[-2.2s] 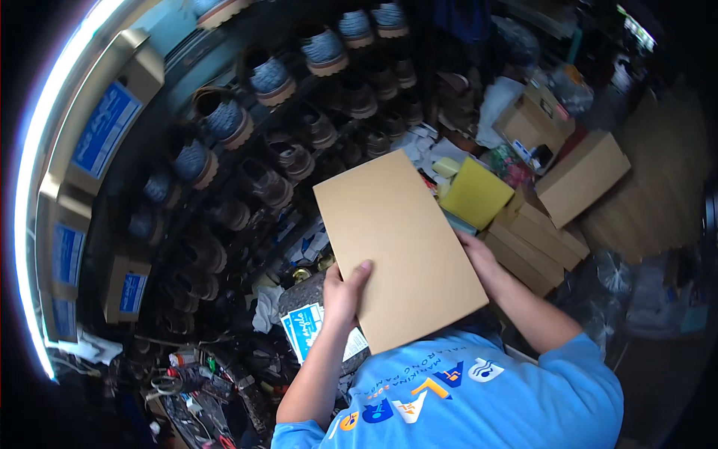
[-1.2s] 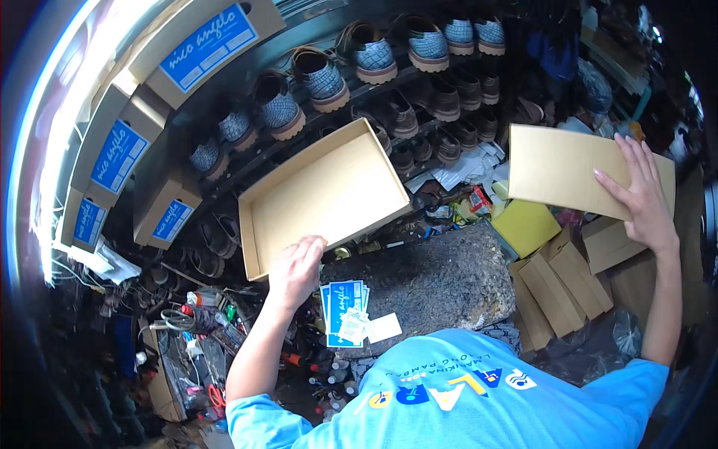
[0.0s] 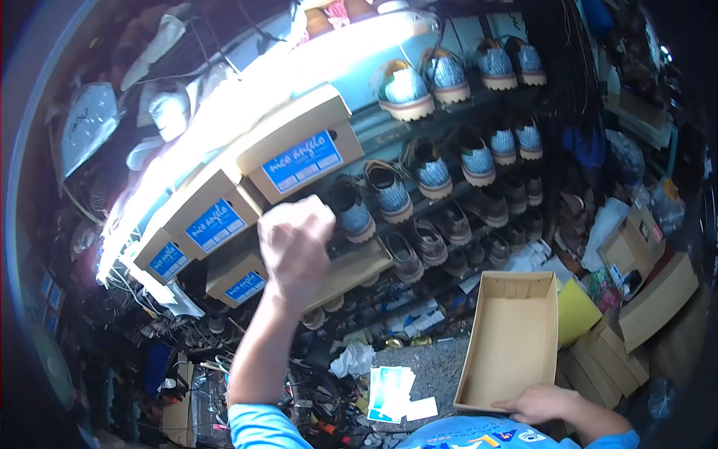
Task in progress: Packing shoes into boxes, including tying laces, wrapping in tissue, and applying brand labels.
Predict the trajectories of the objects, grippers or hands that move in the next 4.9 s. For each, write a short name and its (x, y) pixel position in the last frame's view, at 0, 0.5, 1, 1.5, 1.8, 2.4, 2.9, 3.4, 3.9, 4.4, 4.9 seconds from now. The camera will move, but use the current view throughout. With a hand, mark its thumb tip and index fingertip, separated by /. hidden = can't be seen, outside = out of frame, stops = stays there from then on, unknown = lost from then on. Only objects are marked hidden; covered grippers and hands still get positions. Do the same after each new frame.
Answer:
blue nico angelo sticker label: (388, 394) (388, 394) (388, 394) (388, 394) (384, 398) (366, 399) (418, 382) (445, 335) (447, 337) (441, 342) (443, 343)
left hand: (311, 231)/(320, 219) (207, 54)/(212, 32) (148, 113)/(150, 105) (226, 225)/(227, 218) (382, 387)/(359, 373) (353, 390)/(352, 387) (417, 384)/(416, 376) (470, 368)/(462, 349) (464, 371)/(458, 356) (461, 370)/(457, 358) (457, 366)/(451, 357)
right hand: (511, 418)/(495, 407) (506, 421)/(506, 404) (520, 417)/(521, 403) (520, 413)/(519, 402) (522, 413)/(518, 403) (495, 410)/(486, 386) (443, 389)/(434, 369) (471, 369)/(466, 344) (465, 370)/(461, 345) (466, 373)/(460, 350) (464, 371)/(457, 349)

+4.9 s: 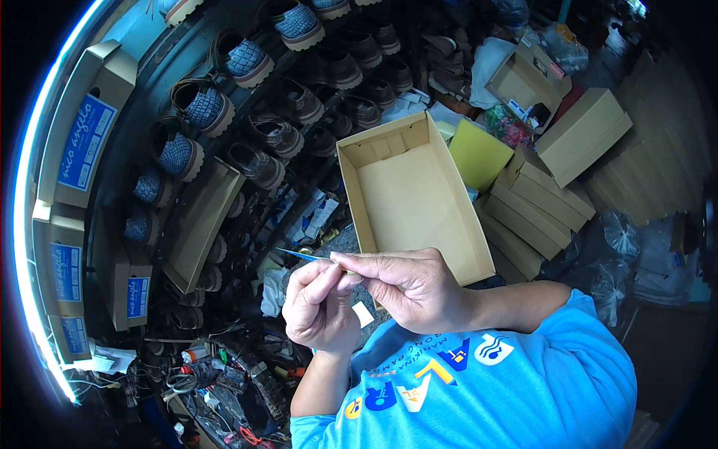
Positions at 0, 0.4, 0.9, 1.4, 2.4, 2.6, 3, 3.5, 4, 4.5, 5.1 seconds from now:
blue nico angelo sticker label: (312, 257) (326, 241) (336, 226) (337, 220) (361, 224) (364, 219) (281, 236) (322, 260) (425, 255) (446, 329) (441, 287)
left hand: (353, 273)/(336, 268) (358, 266)/(343, 257) (366, 254)/(351, 241) (357, 247)/(349, 235) (372, 247)/(341, 211) (375, 247)/(323, 209) (246, 288)/(216, 261) (300, 282)/(262, 253) (369, 299)/(344, 263) (408, 352)/(401, 342) (406, 316)/(402, 314)
right hand: (364, 278)/(338, 255) (369, 274)/(347, 247) (377, 267)/(355, 233) (374, 259)/(355, 230) (387, 248)/(379, 234) (389, 243)/(380, 237) (464, 84)/(463, 84) (439, 179)/(437, 150) (467, 326)/(439, 265) (484, 328)/(477, 325) (468, 296)/(475, 290)

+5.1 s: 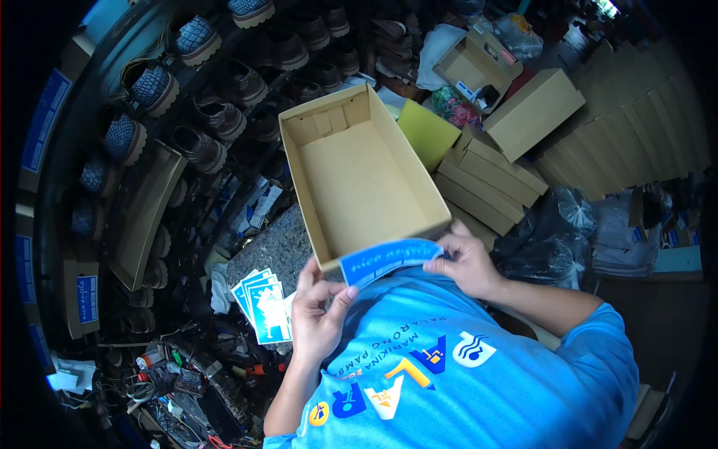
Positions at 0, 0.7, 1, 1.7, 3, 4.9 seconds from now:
brown cardboard shoebox base: (362, 180) (327, 127) (327, 127) (322, 131) (291, 141) (317, 214)
blue nico angelo sticker label: (392, 259) (333, 143) (332, 142) (329, 147) (301, 159) (372, 252)
left hand: (357, 292)/(353, 290) (305, 176)/(294, 185) (302, 176)/(290, 184) (301, 176)/(290, 187) (368, 199)/(288, 134) unknown
right hand: (422, 267)/(429, 261) (385, 151)/(393, 148) (384, 149)/(393, 146) (378, 158)/(390, 154) (348, 104)/(347, 86) unknown

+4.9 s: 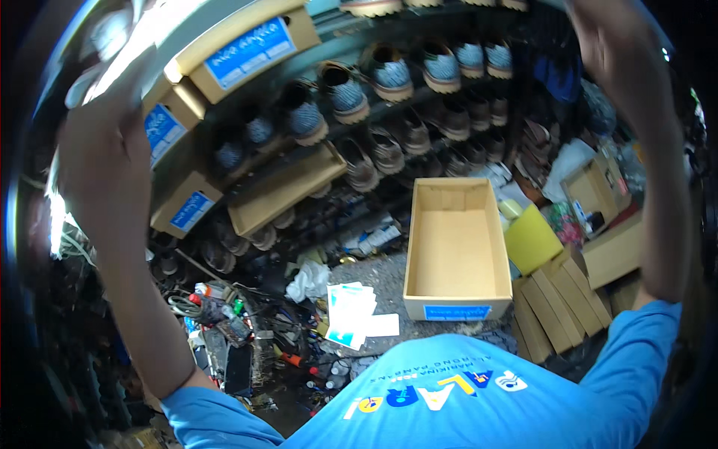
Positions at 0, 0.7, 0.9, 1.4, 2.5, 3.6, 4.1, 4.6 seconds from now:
white printed tissue paper sheet: hidden (407, 229) (416, 233) (386, 257) (377, 240) (378, 246) (380, 223) (453, 231)
green brogue shoe with orange laces: (228, 153) (228, 153) (228, 153) (223, 168) (437, 248) (453, 249) (439, 262) hidden
left hand: (125, 128)/(141, 84) (371, 280)/(370, 269) (381, 289)/(372, 274) (376, 306)/(370, 293) (321, 288)/(309, 273) (309, 272)/(265, 248) (347, 275)/(275, 236) (425, 310)/(425, 233)
right hand: (570, 42)/(526, 5) (435, 242)/(405, 192) (279, 194)/(261, 163) (230, 183)/(230, 159) (460, 298)/(466, 275) (460, 248)/(454, 252) (444, 273)/(435, 271) (429, 288)/(425, 291)

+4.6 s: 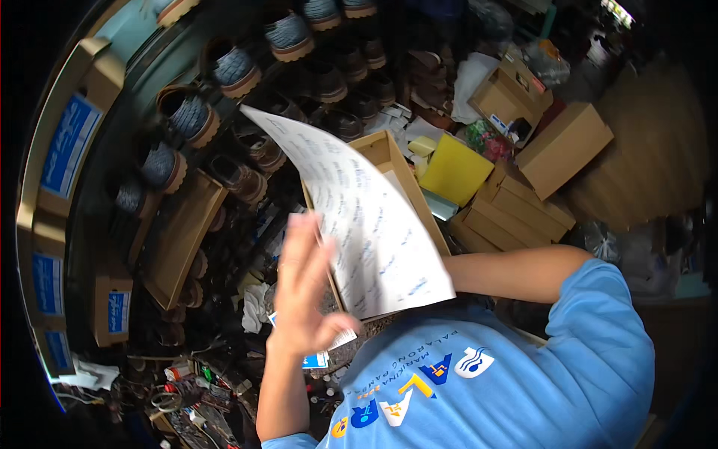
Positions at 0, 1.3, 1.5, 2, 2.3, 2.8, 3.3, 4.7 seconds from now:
brown cardboard shoebox base: (384, 213) (373, 227) (380, 224) stops
white printed tissue paper sheet: (365, 224) (369, 240) (370, 233) stops
green brogue shoe with orange laces: (129, 195) (129, 195) (129, 195) (128, 202) (189, 279) (407, 234) (402, 228) (402, 228)
blue and black hang tag with white back: (336, 333) (336, 333) (336, 333) (336, 333) (336, 333) (336, 333) (354, 345) (426, 255)
left hand: (366, 330)/(331, 237) (416, 260)/(387, 197) (384, 193)/(364, 168) (138, 208)/(123, 214) (223, 376)/(182, 354) (320, 301)/(296, 262) (352, 359)/(347, 342) (376, 254)/(373, 248)
right hand: (371, 274)/(370, 275) (429, 330)/(410, 314) (437, 322)/(423, 308) (442, 310)/(424, 288) (507, 179)/(490, 153) (490, 182)/(474, 162) (469, 240)/(463, 188) (413, 257)/(411, 250)

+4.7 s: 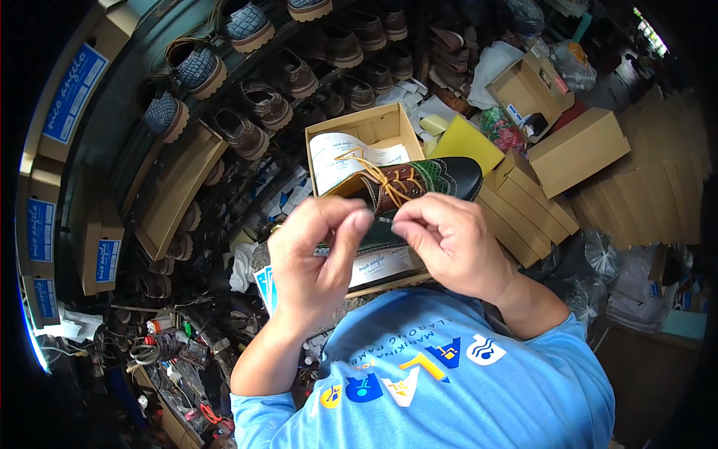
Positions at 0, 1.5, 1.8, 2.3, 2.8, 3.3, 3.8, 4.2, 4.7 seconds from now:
blue and black hang tag with white back: (415, 228) hidden hidden hidden (448, 273) (434, 252) (399, 220) (405, 227) (405, 232)
left hand: (362, 219)/(360, 213) (378, 207)/(379, 192) (379, 208)/(379, 193) (372, 207)/(373, 200) (359, 216)/(364, 205) (375, 201)/(373, 194) (381, 225)/(386, 204) (382, 219)/(356, 182) (381, 221)/(355, 181)
right hand: (401, 229)/(401, 221) (403, 200)/(417, 199) (401, 202)/(412, 198) (403, 204)/(413, 200) (416, 243)/(420, 229) (423, 254)/(401, 213) (408, 207)/(409, 192) (404, 207)/(406, 196) (406, 215)/(404, 204)

